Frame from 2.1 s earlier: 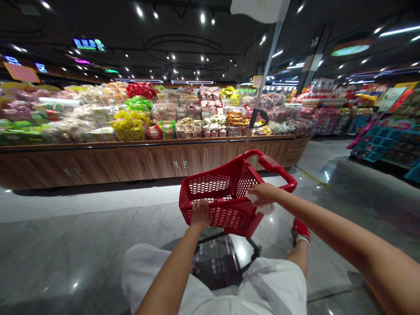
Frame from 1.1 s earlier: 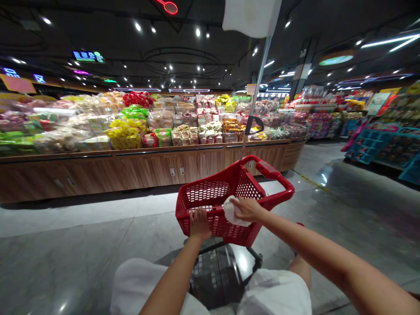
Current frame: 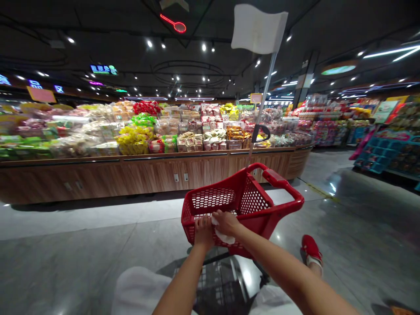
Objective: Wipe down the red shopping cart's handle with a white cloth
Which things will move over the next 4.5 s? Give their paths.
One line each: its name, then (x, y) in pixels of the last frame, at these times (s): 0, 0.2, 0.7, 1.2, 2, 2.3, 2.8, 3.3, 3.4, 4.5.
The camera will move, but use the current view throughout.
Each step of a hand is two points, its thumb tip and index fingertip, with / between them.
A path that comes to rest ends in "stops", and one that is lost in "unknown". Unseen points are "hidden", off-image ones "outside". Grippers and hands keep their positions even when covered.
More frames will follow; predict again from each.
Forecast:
red shopping cart: (233, 211) (231, 211) (223, 206) (221, 202) (213, 204) (210, 203) (209, 202) (209, 198) (208, 198) (212, 180)
white cloth: (223, 232) (229, 229) (251, 211) (269, 198) (244, 184) (218, 194) (225, 187) (231, 182) (235, 184) (236, 180)
left hand: (211, 235)/(210, 217) (206, 232)/(207, 217) (215, 216)/(215, 199) (249, 204)/(249, 196) (221, 210)/(220, 219) (227, 207)/(221, 195) (225, 203)/(214, 192) (219, 196)/(213, 188) (218, 195)/(212, 188) (231, 177)/(230, 180)
right hand: (218, 224)/(215, 216) (224, 222)/(223, 218) (247, 210)/(241, 198) (276, 204)/(263, 197) (254, 192)/(243, 186) (227, 197)/(221, 193) (229, 190)/(224, 187) (231, 185)/(228, 184) (232, 184)/(229, 183) (237, 178)/(232, 177)

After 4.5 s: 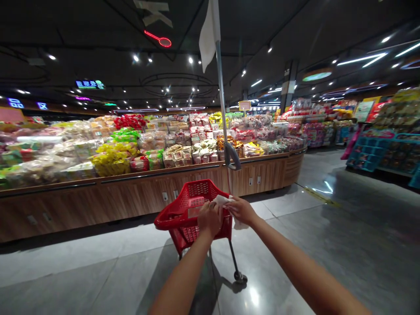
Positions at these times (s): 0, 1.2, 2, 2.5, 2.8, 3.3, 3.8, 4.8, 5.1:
red shopping cart: (198, 213) (192, 219) (209, 233) (222, 241) (222, 244) (225, 247) (231, 243) (242, 239) (242, 240)
white cloth: (228, 208) (200, 227) (191, 245) (196, 252) (227, 262) (214, 260) (213, 253) (254, 259) (230, 253)
left hand: (222, 207)/(221, 209) (184, 224)/(183, 220) (181, 235)/(179, 231) (190, 237)/(189, 234) (192, 236)/(190, 235) (194, 239)/(192, 237) (205, 237)/(204, 237) (216, 234)/(215, 233) (216, 233)/(216, 231)
right hand: (229, 207)/(224, 205) (200, 221)/(197, 215) (188, 233)/(191, 233) (197, 243)/(196, 237) (224, 254)/(226, 245) (218, 252)/(215, 246) (217, 246)/(214, 235) (257, 250)/(250, 242) (231, 243)/(227, 231)

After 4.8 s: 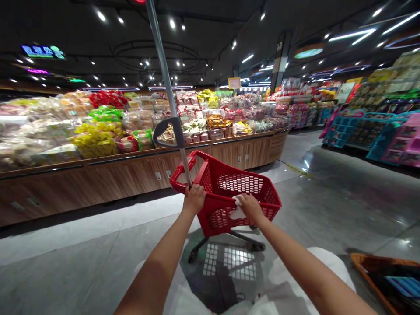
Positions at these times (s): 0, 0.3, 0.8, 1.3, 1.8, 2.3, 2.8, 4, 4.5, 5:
red shopping cart: (228, 194) (228, 195) (220, 195) (220, 196) (212, 188) (204, 189) (203, 190) (198, 193) stops
white cloth: (237, 209) (218, 206) (241, 213) (214, 209) (237, 216) (228, 224) (234, 219) (215, 226) (202, 233) (210, 226)
left hand: (206, 192)/(205, 192) (207, 191)/(206, 191) (198, 192)/(196, 192) (196, 192)/(195, 191) (218, 196)/(219, 190) (216, 204)/(216, 201) (210, 212)/(206, 199) (215, 228)/(210, 213) (198, 236)/(200, 220) (196, 236)/(200, 219)
right hand: (240, 203)/(235, 198) (219, 199)/(215, 191) (241, 206)/(236, 200) (217, 203)/(212, 197) (239, 209)/(234, 203) (235, 221)/(225, 216) (239, 217)/(230, 214) (216, 191)/(216, 191) (200, 235)/(194, 217) (212, 229)/(206, 220)

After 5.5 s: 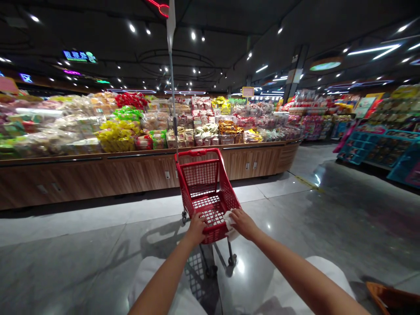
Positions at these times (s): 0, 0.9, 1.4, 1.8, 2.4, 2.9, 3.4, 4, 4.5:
red shopping cart: (207, 192) (207, 193) (217, 188) (226, 188) (233, 188) (229, 192) (226, 197) (229, 196) (230, 197)
white cloth: (230, 224) (216, 231) (222, 223) (231, 221) (245, 216) (237, 223) (240, 210) (217, 220) (215, 224)
left hand: (206, 235)/(208, 232) (186, 225)/(189, 222) (219, 227)/(218, 209) (219, 226)/(222, 208) (227, 230)/(233, 212) (213, 234)/(222, 218) (213, 227)/(209, 219) (210, 222)/(209, 214) (207, 227)/(208, 216)
right hand: (230, 225)/(226, 218) (216, 227)/(214, 224) (219, 218)/(214, 214) (233, 216)/(226, 214) (250, 212)/(242, 209) (241, 214)/(236, 214) (243, 203)/(238, 203) (217, 218)/(210, 204) (212, 220)/(210, 214)

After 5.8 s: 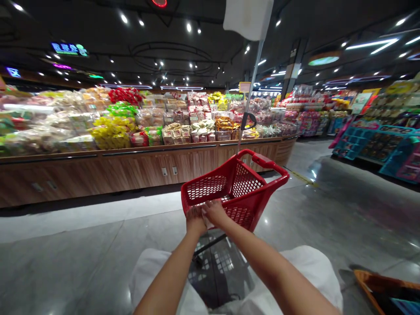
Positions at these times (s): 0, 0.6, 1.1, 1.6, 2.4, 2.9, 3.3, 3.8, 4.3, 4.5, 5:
red shopping cart: (230, 194) (228, 196) (225, 196) (227, 194) (225, 194) (217, 192) (208, 191) (207, 192) (204, 194) (203, 192) (202, 192)
white cloth: (208, 218) (235, 211) (238, 210) (227, 211) (242, 210) (257, 199) (254, 194) (247, 182) (248, 181) (229, 183) (239, 185)
left hand: (203, 222)/(200, 208) (199, 222)/(196, 208) (192, 222)/(191, 210) (224, 224)/(221, 201) (217, 223)/(216, 201) (212, 207)/(210, 189) (236, 191)/(233, 178) (243, 199)/(241, 191) (229, 204)/(233, 206) (223, 204)/(228, 206) (200, 198)/(196, 206)
right hand: (207, 211)/(206, 207) (230, 204)/(230, 200) (235, 204)/(235, 200) (229, 203)/(228, 203) (240, 199)/(235, 198) (252, 189)/(249, 184) (251, 189)/(241, 188) (247, 179)/(238, 177) (245, 177)/(237, 175) (238, 185)/(227, 184) (238, 177)/(231, 173)

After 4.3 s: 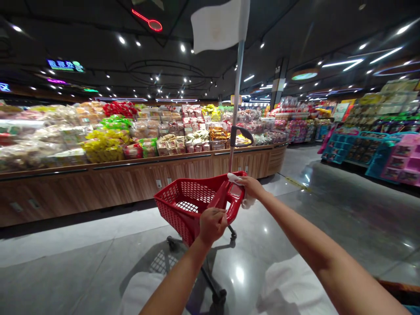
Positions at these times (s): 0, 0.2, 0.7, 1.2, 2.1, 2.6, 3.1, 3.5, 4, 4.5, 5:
red shopping cart: (199, 205) (198, 202) (196, 202) (182, 204) (182, 203) (189, 206) (200, 204) (206, 206) (212, 208) stops
white cloth: (241, 189) (223, 192) (234, 193) (220, 210) (205, 209) (204, 212) (202, 214) (189, 212) (191, 217) (199, 217) (219, 218)
left hand: (223, 214)/(228, 215) (218, 213)/(222, 216) (195, 208)/(191, 218) (209, 191)/(204, 192) (176, 203)/(175, 208) (205, 204)/(205, 191) (190, 213)/(188, 205) (192, 214)/(189, 203) (194, 215)/(190, 206) (198, 209)/(194, 205) (201, 209)/(193, 202)
right hand: (239, 185)/(231, 184) (232, 193)/(222, 193) (232, 185)/(225, 182) (217, 197)/(208, 198) (210, 199)/(204, 185) unknown

